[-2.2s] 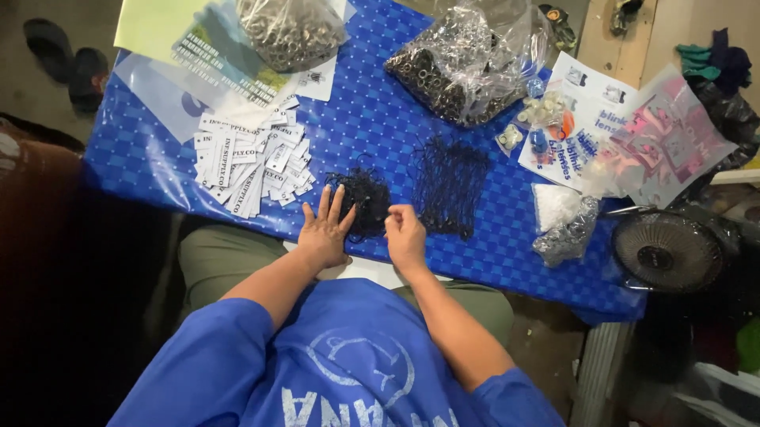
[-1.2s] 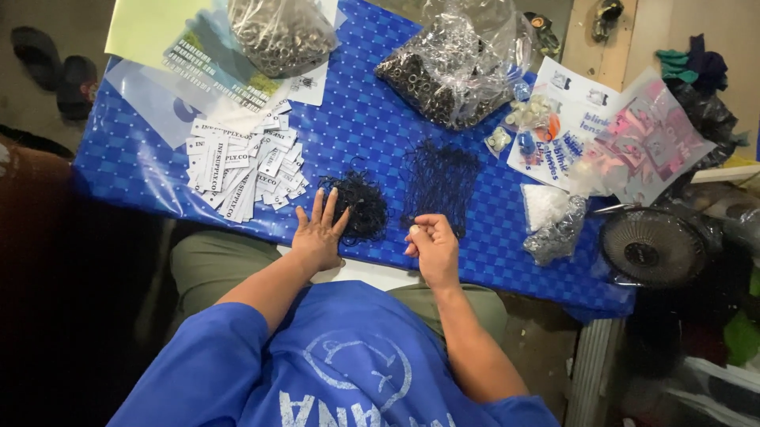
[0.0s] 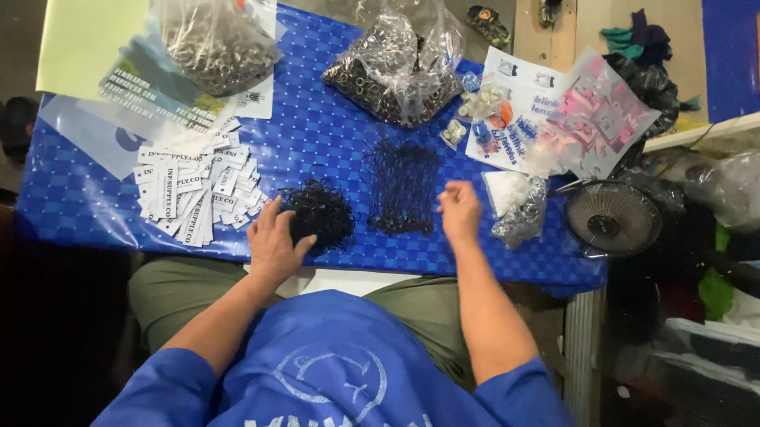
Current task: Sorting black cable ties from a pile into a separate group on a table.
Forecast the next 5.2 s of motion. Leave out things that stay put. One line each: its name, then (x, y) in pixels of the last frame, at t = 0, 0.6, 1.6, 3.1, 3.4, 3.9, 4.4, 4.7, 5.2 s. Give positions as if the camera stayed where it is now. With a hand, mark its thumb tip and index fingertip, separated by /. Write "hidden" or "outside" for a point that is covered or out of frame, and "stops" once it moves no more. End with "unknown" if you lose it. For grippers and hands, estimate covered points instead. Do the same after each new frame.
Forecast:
single black cable tie: (437, 192) (429, 206) (427, 205) hidden hidden hidden hidden hidden hidden
left hand: (314, 239)/(292, 214) (305, 215)/(300, 213) (300, 225)/(294, 222) (303, 205)/(300, 198) (318, 210)/(316, 199) (311, 229)/(316, 217) (306, 228)/(315, 213) (304, 226)/(315, 213) (307, 212)/(312, 203)
right hand: (444, 195)/(445, 190) (435, 228)/(435, 224) (432, 231)/(429, 230) (345, 255)/(346, 234) (349, 230)/(352, 222) (321, 233)/(320, 200) (348, 221)/(343, 219) (339, 229)/(338, 221) (321, 245)/(321, 234)

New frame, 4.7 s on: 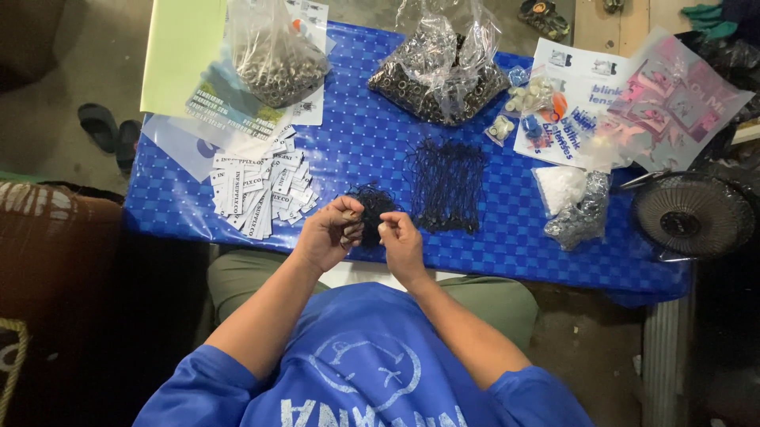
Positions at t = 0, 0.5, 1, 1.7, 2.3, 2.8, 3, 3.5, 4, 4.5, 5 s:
single black cable tie: hidden hidden hidden hidden (390, 227) (455, 191) (461, 184) (430, 207) (479, 163) (454, 202) hidden
left hand: (348, 221)/(359, 209) (352, 209)/(356, 200) (356, 209)/(357, 200) (359, 214)/(360, 204) (346, 212)/(342, 205) (351, 226)/(349, 219) (360, 230)/(351, 215) (411, 225)/(414, 228) (377, 230)/(374, 218) (352, 229)/(342, 212) (350, 216)/(350, 199)
right hand: (383, 226)/(382, 219) (366, 241)/(366, 231) (364, 241)/(366, 231) (364, 240)/(364, 235) (400, 227)/(401, 223) (464, 184)/(459, 186) (470, 178)/(464, 180) (453, 185)/(448, 184) (487, 153)/(486, 150) (460, 224)/(460, 221) (416, 244)/(415, 240)

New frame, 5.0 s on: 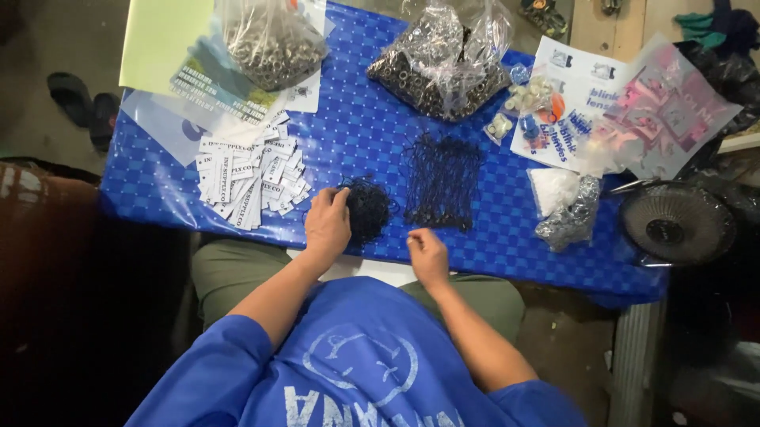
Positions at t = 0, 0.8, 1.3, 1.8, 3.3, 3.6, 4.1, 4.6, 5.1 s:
left hand: (345, 209)/(346, 192) (371, 206)/(371, 203) (368, 215)/(373, 204) (372, 217)/(374, 206) (361, 214)/(366, 206) (360, 212)/(365, 204) (355, 216)/(361, 204) (356, 222)/(366, 204) (360, 224)/(365, 205)
right hand: (411, 240)/(410, 236) (379, 218)/(381, 205) (375, 216)/(375, 207) (376, 227)/(376, 220) (387, 223)/(384, 223) (389, 220)/(387, 220) (391, 225)/(392, 220) (392, 222)/(398, 201) (372, 227)/(373, 222)

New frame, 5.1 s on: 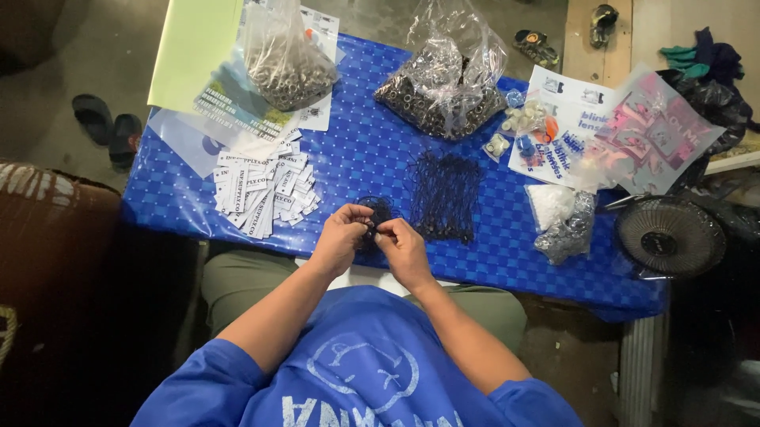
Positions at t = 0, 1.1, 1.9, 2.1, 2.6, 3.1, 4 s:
single black cable tie: (373, 230) (457, 196) (449, 213) (446, 214) hidden hidden hidden
left hand: (366, 232)/(371, 214) (379, 241)/(381, 243) (363, 242)/(362, 229) (366, 237)/(363, 222) (373, 229)/(374, 207) (350, 226)/(357, 222) (359, 227)/(367, 216)
right hand: (377, 235)/(378, 230) (463, 185)/(461, 187) (453, 227)/(456, 222) (450, 232)/(453, 228) (434, 239)/(437, 236) (392, 237)/(392, 221) (391, 223)/(392, 215)

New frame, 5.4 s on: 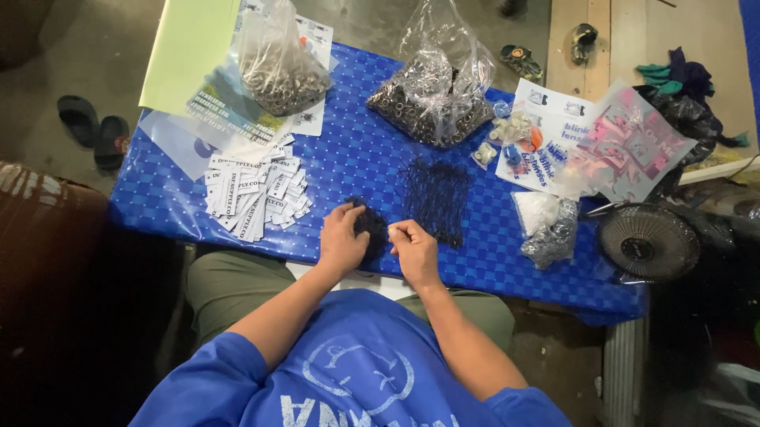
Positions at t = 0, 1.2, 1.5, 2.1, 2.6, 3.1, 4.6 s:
tangled pile of black cable ties: (368, 231) (359, 226) (359, 226) (359, 226) (357, 231) (372, 228) (361, 212)
single black cable tie: (386, 230) (450, 198) (471, 181) (438, 215) hidden hidden hidden
left hand: (365, 234)/(362, 210) (374, 261)/(378, 241) (365, 268)/(371, 243) (362, 261)/(371, 237) (354, 246)/(353, 239) (367, 223)/(371, 216) (329, 245)/(322, 243)
right hand: (392, 230)/(389, 231) (462, 189)/(461, 182) (479, 168)/(485, 163) (442, 236)/(443, 232) (415, 237)/(415, 229) (378, 235)/(380, 224) (385, 260)/(384, 254)

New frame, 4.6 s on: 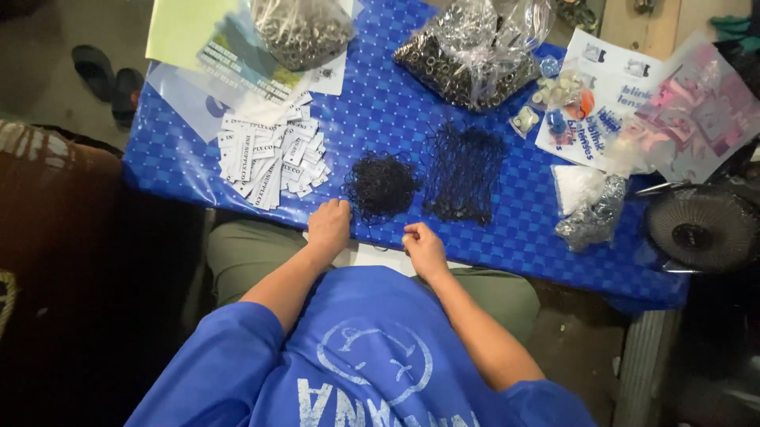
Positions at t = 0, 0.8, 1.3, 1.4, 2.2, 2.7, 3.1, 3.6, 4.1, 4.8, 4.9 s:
single black cable tie: hidden hidden (385, 218) (383, 217) (392, 235) (472, 209) (524, 154) (480, 194) hidden hidden hidden
left hand: (349, 218)/(342, 216) (342, 236)/(343, 241) (380, 213)/(378, 220) (379, 204)/(380, 212) (371, 196)/(373, 199) (382, 228)/(384, 231) (380, 222)/(382, 223) (374, 222)/(378, 222) (378, 214)/(375, 201) (367, 209)/(371, 195) (372, 208)/(378, 196)
right hand: (407, 238)/(406, 230) (406, 238)/(406, 231) (383, 232)/(382, 234) (386, 230)/(385, 236) (411, 256)/(408, 262) (476, 207)/(472, 202) (534, 148)/(531, 142) (479, 217)/(481, 211) (476, 225)/(496, 211) (417, 229)/(417, 220) (414, 226)/(416, 211)

